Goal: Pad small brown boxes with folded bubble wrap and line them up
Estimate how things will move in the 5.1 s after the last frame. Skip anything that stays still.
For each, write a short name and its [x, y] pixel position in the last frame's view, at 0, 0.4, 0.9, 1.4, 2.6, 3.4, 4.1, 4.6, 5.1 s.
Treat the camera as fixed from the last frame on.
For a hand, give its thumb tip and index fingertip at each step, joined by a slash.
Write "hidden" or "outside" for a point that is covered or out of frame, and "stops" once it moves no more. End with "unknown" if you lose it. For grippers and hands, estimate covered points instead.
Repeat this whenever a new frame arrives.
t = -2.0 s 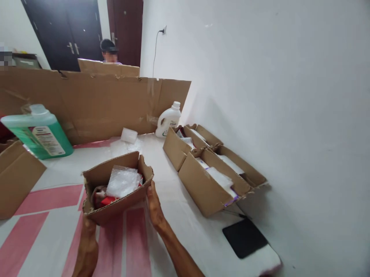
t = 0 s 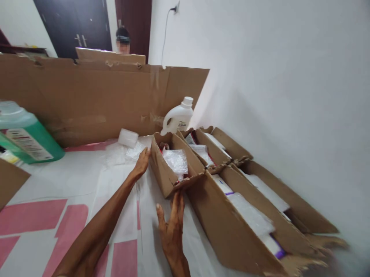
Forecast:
small brown box with red snack packets: [10, 182] [10, 182] outside [86, 201] [58, 227] stops
clear bubble wrap sheet: hidden hidden hidden [131, 157] [139, 229] outside outside outside outside
left hand: [151, 149]/[152, 147] outside outside [34, 251]/[50, 239] outside outside outside outside outside
right hand: [159, 205]/[178, 191] [96, 248]/[94, 228] [107, 212]/[107, 196] [123, 167]/[126, 161] [198, 261]/[188, 236] outside outside outside outside/[131, 264]

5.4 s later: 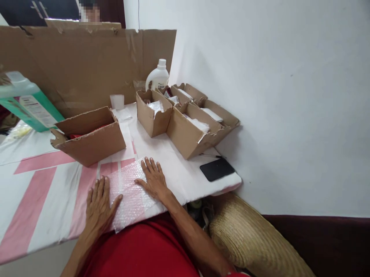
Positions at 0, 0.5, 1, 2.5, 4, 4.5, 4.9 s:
clear bubble wrap sheet: [131, 194] [129, 194] [134, 196] [130, 189] [139, 184] stops
left hand: [117, 197]/[105, 180] [122, 189]/[116, 172] [111, 224]/[120, 204] [129, 204]/[131, 187] [128, 199]/[127, 194] [129, 197]/[127, 185] [131, 204]/[135, 198]
right hand: [135, 180]/[142, 162] [136, 176]/[140, 160] [155, 226]/[152, 189] [120, 209]/[124, 184] [147, 197]/[146, 204] [151, 198]/[150, 193] [145, 207]/[145, 197]

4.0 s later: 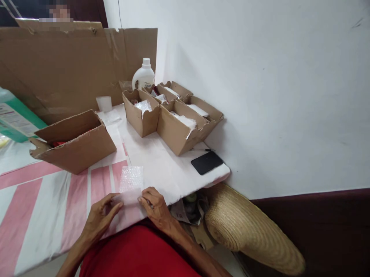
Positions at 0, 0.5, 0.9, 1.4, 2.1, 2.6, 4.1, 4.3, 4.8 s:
small brown box with red snack packets: [75, 142] [75, 142] [75, 142] [75, 142] [75, 142] [75, 142] [53, 147] [86, 142] [127, 144]
clear bubble wrap sheet: [131, 185] [131, 187] [131, 187] [128, 180] [133, 179] [113, 141] [56, 146] [95, 140] [125, 145]
left hand: [121, 203]/[120, 198] [122, 200]/[119, 189] [125, 207]/[129, 201] [119, 174]/[120, 173] [134, 190]/[132, 174] [93, 163]/[81, 143] unknown
right hand: [140, 198]/[140, 205] [145, 198]/[143, 193] [140, 208]/[139, 198] [136, 170]/[138, 175] [134, 190]/[134, 171] [121, 143]/[114, 142] [92, 157]/[107, 140] [113, 160]/[127, 140] [146, 175]/[160, 156]

